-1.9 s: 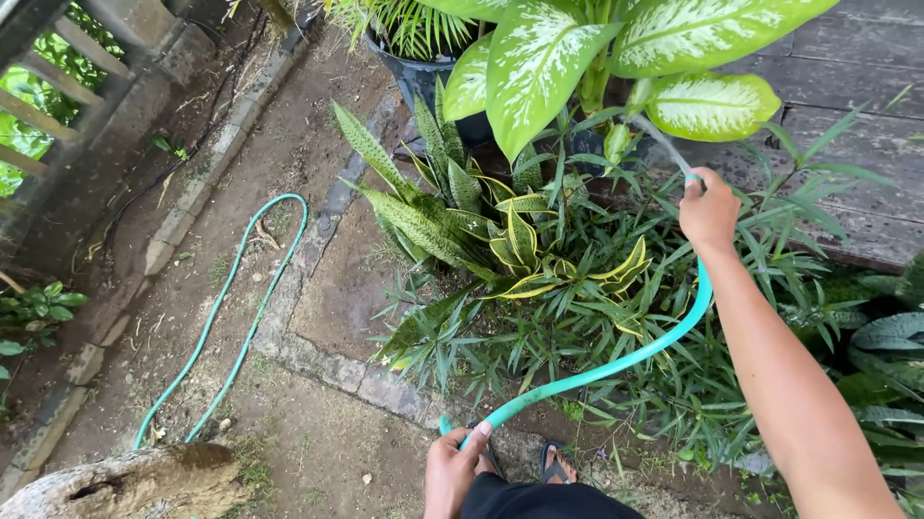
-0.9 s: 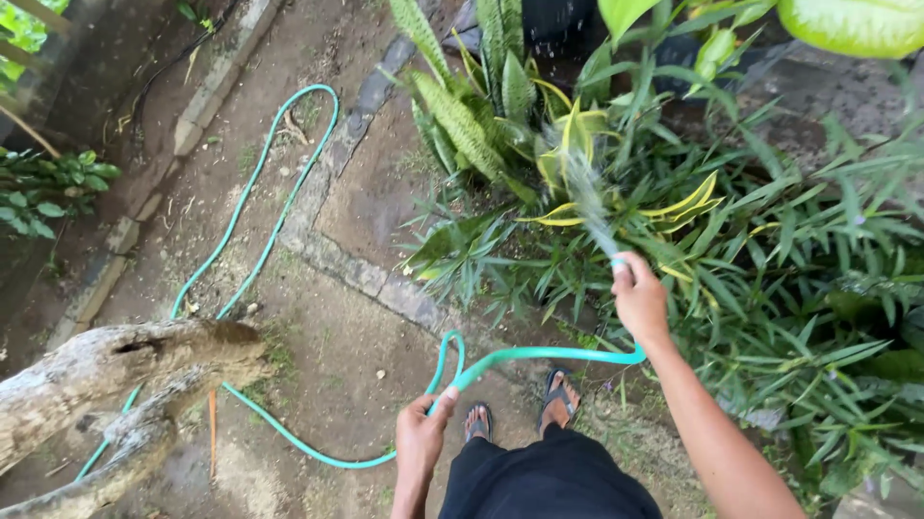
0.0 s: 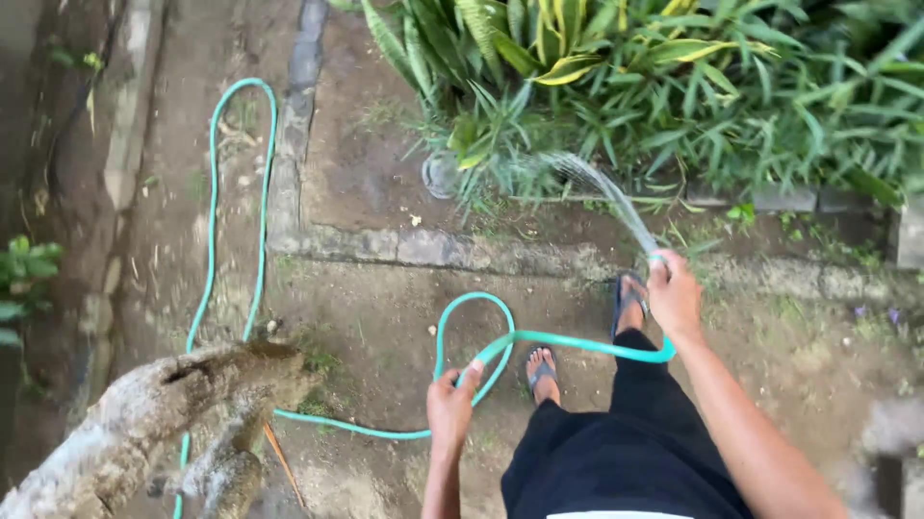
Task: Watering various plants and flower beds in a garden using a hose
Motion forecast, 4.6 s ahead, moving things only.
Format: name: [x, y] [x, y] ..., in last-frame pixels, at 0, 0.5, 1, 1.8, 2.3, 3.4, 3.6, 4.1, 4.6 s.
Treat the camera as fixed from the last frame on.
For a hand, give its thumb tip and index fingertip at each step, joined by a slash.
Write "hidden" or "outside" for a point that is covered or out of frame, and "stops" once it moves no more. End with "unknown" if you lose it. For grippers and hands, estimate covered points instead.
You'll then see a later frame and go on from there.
green garden hose: [563, 340] [638, 382] [703, 405] [741, 398] [719, 373] [678, 397] [673, 395] [667, 386] [660, 365]
left hand: [478, 368]/[477, 392] [550, 378]/[542, 402] [601, 376]/[586, 400] [605, 380]/[580, 407] [587, 380]/[558, 409] [591, 383]/[571, 411] [590, 383]/[564, 412] stops
right hand: [660, 269]/[654, 257] [766, 330]/[763, 318] [876, 382]/[870, 369] outside [844, 291]/[835, 269] [773, 352]/[768, 337] [751, 353]/[742, 337] [738, 339]/[729, 318] [710, 319]/[700, 302]

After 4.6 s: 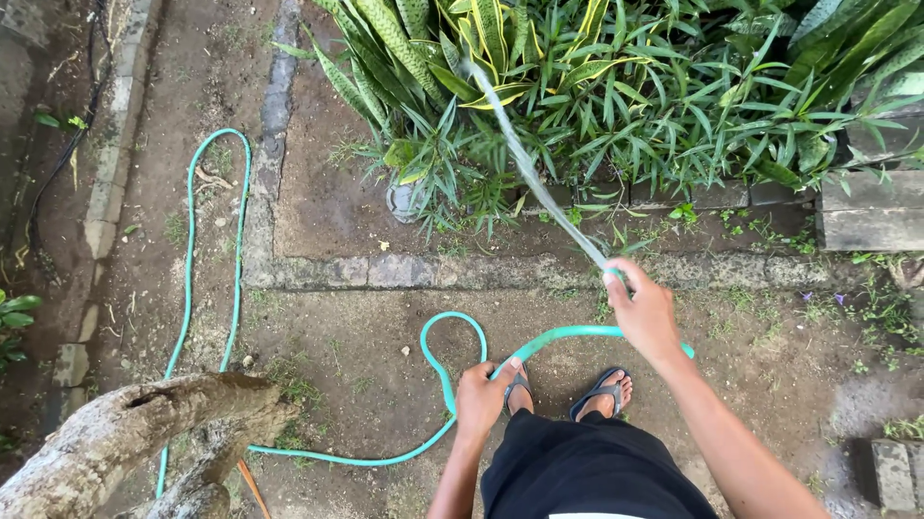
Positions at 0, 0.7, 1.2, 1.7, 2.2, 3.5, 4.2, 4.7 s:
green garden hose: [575, 330] [596, 359] [658, 375] [770, 356] [914, 372] outside outside outside
left hand: [516, 360]/[493, 391] [520, 363]/[507, 392] [562, 353]/[542, 379] [655, 330]/[635, 356] [816, 304]/[791, 325] unknown
right hand: [608, 280]/[601, 268] [646, 316]/[640, 303] [794, 340]/[788, 332] [900, 327]/[891, 315] outside outside outside outside

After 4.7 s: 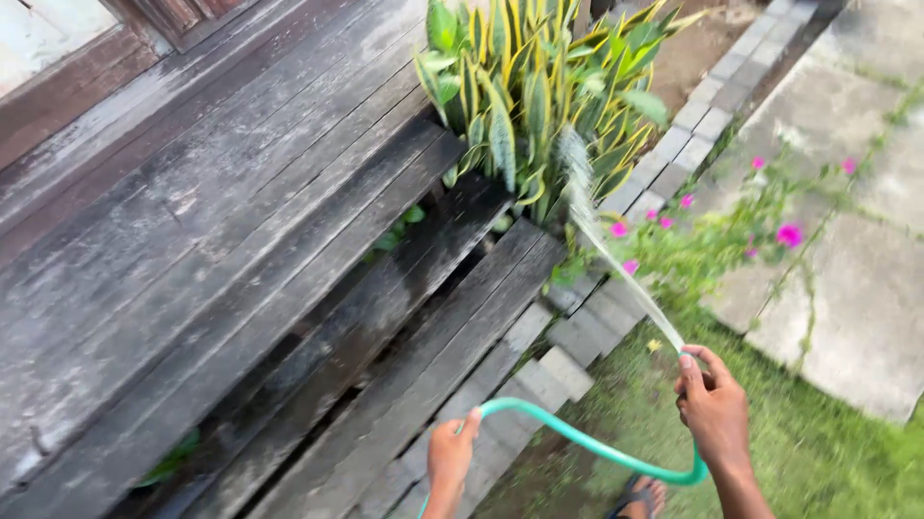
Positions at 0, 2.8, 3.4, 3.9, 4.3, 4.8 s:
green garden hose: [580, 438] [898, 3] outside outside outside outside
right hand: [685, 357]/[676, 352] outside outside outside outside outside

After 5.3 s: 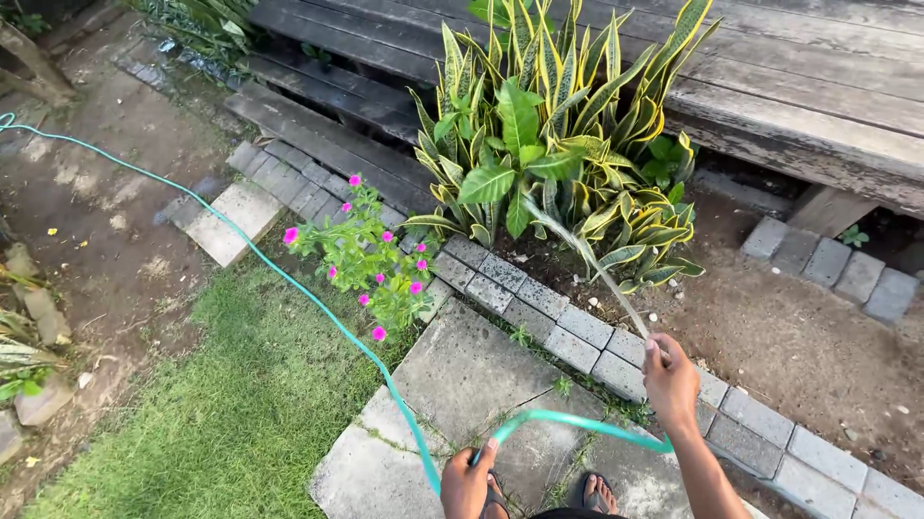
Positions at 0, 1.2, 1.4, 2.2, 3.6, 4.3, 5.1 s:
green garden hose: [580, 421] [523, 435] [547, 439] [593, 438] [632, 495] [607, 456] [601, 395]
left hand: [492, 441]/[491, 470] [471, 462]/[471, 498] [479, 455]/[474, 491] [503, 436]/[501, 461] [543, 449]/[525, 480] [505, 416]/[503, 446] [493, 423]/[491, 452]
right hand: [650, 342]/[644, 343] [549, 380]/[548, 372] [602, 375]/[597, 373] [689, 362]/[679, 358] [755, 442]/[746, 436] [733, 391]/[721, 392] [727, 396]/[731, 388]

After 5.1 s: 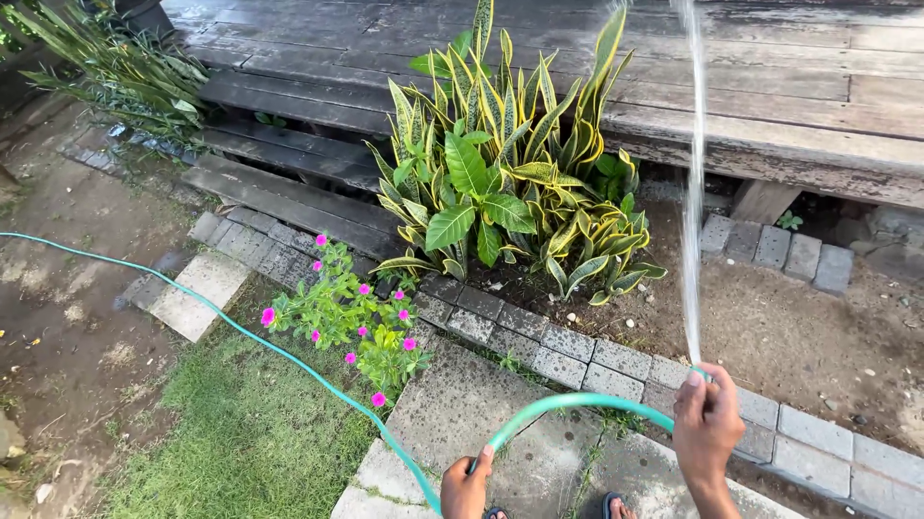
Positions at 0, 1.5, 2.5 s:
green garden hose: [585, 399] [574, 465] [579, 460]
left hand: [488, 448]/[491, 478] [502, 448]/[501, 480] [516, 452]/[516, 482]
right hand: [695, 377]/[697, 369] [680, 405]/[674, 399] [709, 410]/[703, 409]

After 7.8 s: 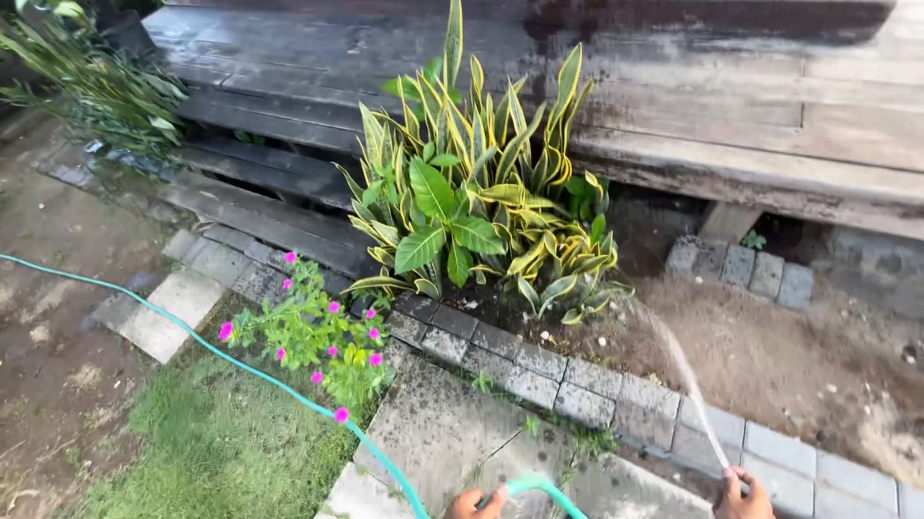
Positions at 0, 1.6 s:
green garden hose: [549, 489] outside
left hand: [502, 486]/[476, 513] outside
right hand: [727, 468]/[730, 468] outside

